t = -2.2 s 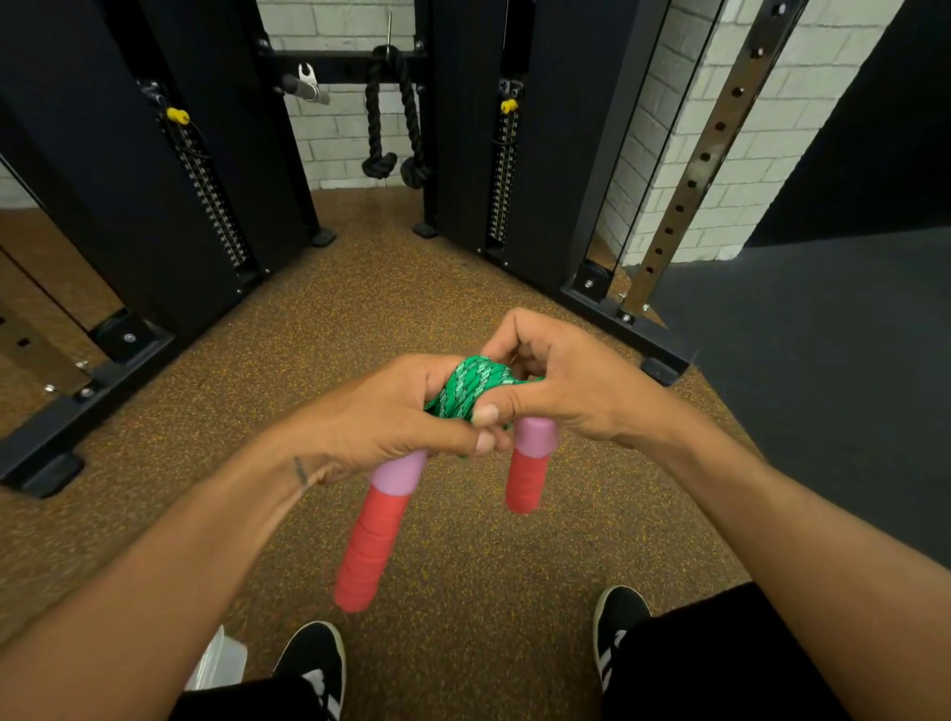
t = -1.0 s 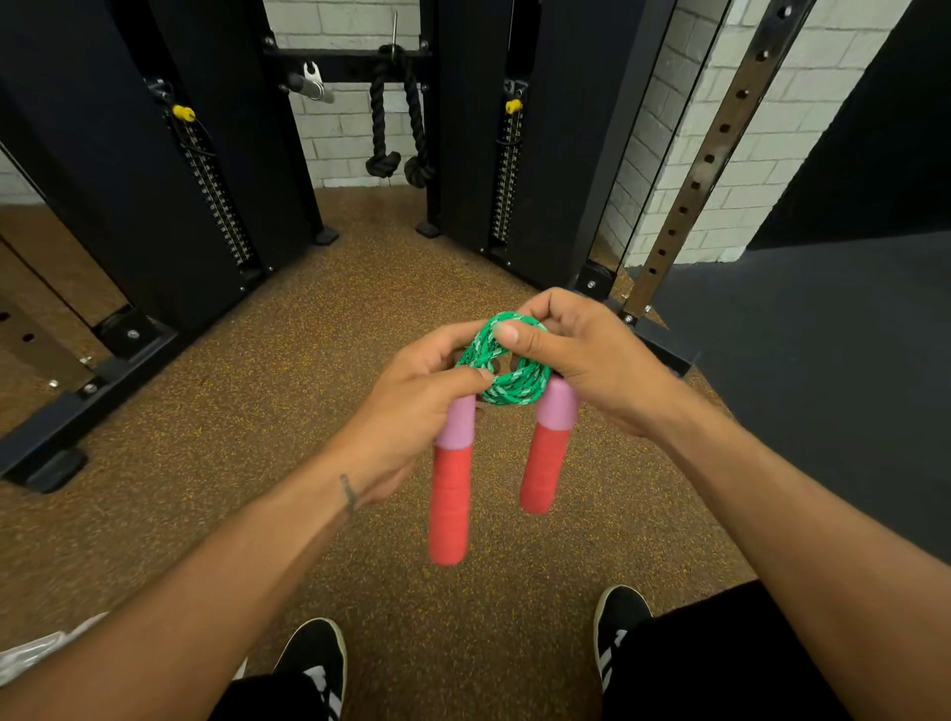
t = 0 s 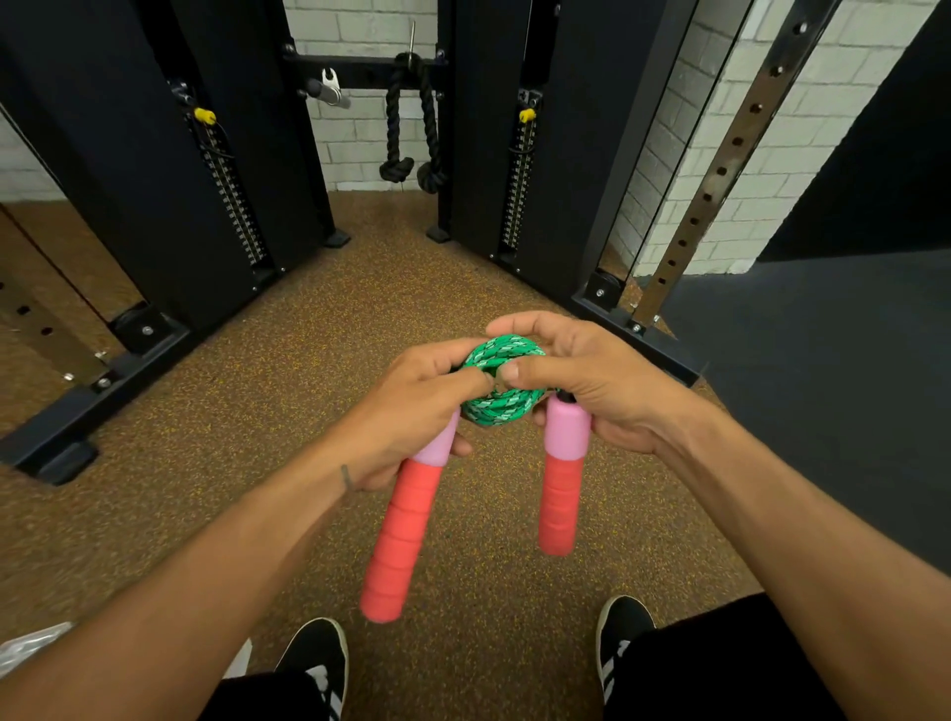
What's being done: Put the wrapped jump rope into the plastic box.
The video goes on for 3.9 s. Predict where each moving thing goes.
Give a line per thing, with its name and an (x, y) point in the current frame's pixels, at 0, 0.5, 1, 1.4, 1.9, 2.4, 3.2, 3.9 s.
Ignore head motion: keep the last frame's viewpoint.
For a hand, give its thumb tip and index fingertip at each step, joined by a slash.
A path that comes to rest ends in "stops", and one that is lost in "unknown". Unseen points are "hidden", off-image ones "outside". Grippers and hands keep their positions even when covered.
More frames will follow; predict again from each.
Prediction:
green jump rope with red and pink handles: (498, 413) (481, 418) (444, 417) (274, 444) (117, 633) (130, 690) (192, 704) (181, 702)
left hand: (495, 383)/(522, 354) (483, 392)/(500, 355) (439, 387)/(445, 337) (254, 420)/(247, 355) (93, 611)/(86, 558) (103, 668)/(81, 644) (165, 684)/(153, 670) (145, 707)/(151, 686)
right hand: (497, 379)/(487, 336) (487, 392)/(482, 347) (446, 383)/(436, 346) (267, 401)/(256, 374) (104, 591)/(100, 571) (110, 655)/(115, 640) (168, 671)/(160, 678) (184, 678)/(194, 670)

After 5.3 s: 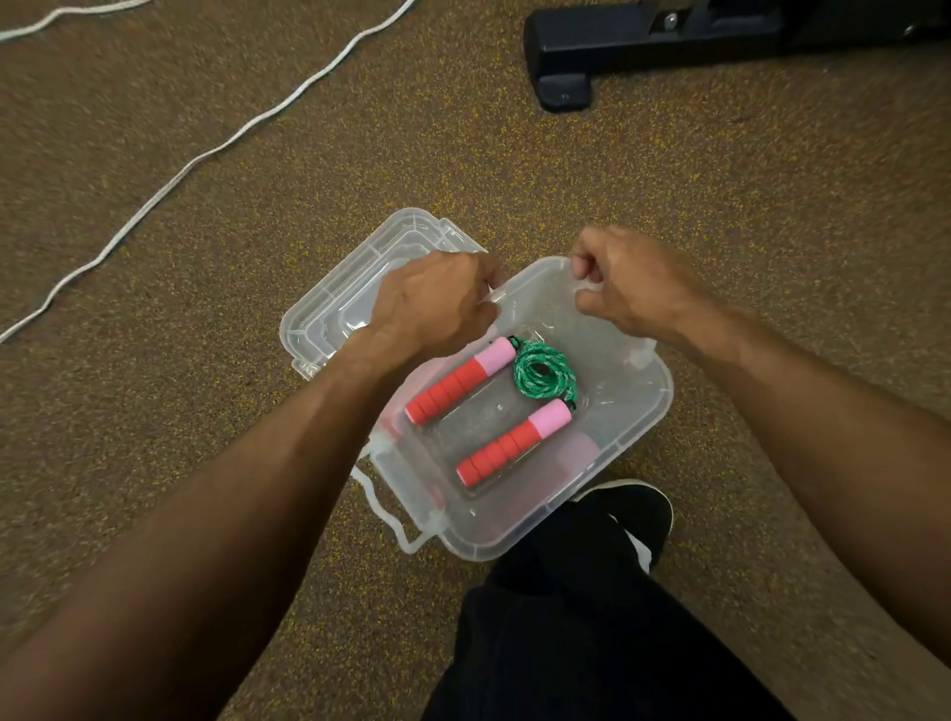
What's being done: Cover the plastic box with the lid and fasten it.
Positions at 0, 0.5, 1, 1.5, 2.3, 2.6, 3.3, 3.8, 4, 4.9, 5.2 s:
clear plastic lid with handle: (371, 290) (408, 304) (401, 285) (460, 260) (502, 384) (514, 393) (513, 392) (515, 402) stops
left hand: (495, 305)/(496, 287) (390, 256)/(381, 221) (380, 205)/(379, 198) (536, 199)/(486, 188) (648, 415)/(615, 353) (651, 442)/(624, 379) (646, 451)/(622, 378) (670, 429)/(618, 338) (660, 432)/(611, 343) (649, 431)/(607, 345) (649, 429)/(608, 344)
right hand: (580, 299)/(580, 281) (487, 274)/(488, 273) (497, 275)/(511, 281) (563, 182)/(543, 256) (601, 271)/(585, 275) (598, 300)/(596, 290) (604, 313)/(611, 292) (606, 314)/(615, 319) (612, 312)/(624, 345) (604, 311)/(630, 307) (610, 311)/(637, 308)

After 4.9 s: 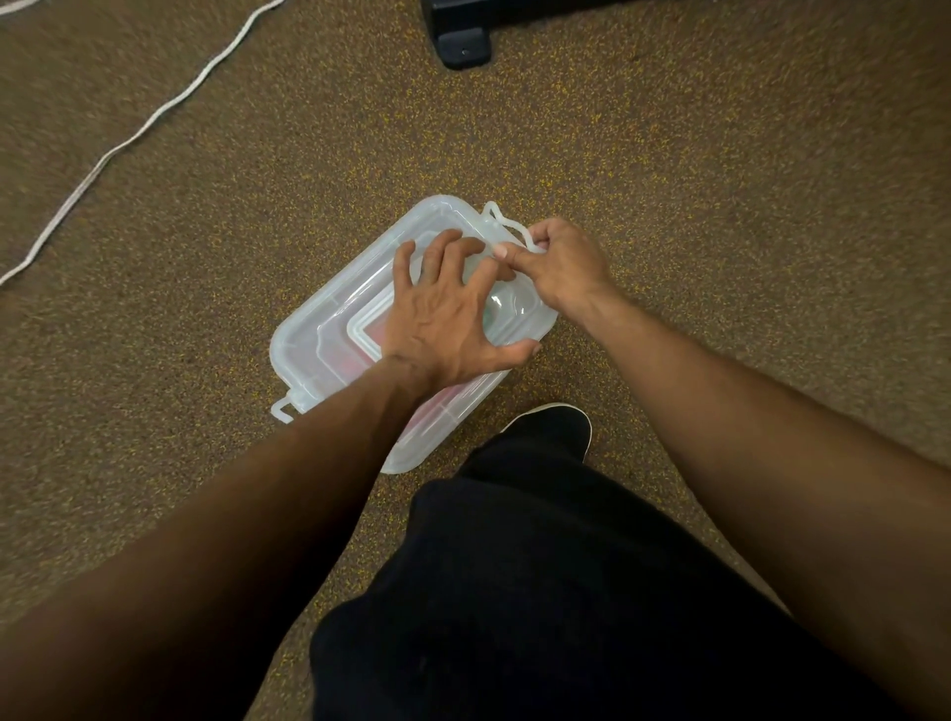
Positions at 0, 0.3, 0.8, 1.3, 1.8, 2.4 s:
left hand: (535, 343)/(496, 273) (535, 341)/(497, 272) (539, 342)/(498, 270) (333, 334)/(292, 298) (320, 385)/(308, 417) (330, 381)/(309, 411)
right hand: (490, 243)/(522, 240) (494, 241)/(526, 239) (510, 248)/(527, 232) (393, 405)/(360, 325) (382, 429)/(334, 353) (381, 427)/(331, 352)

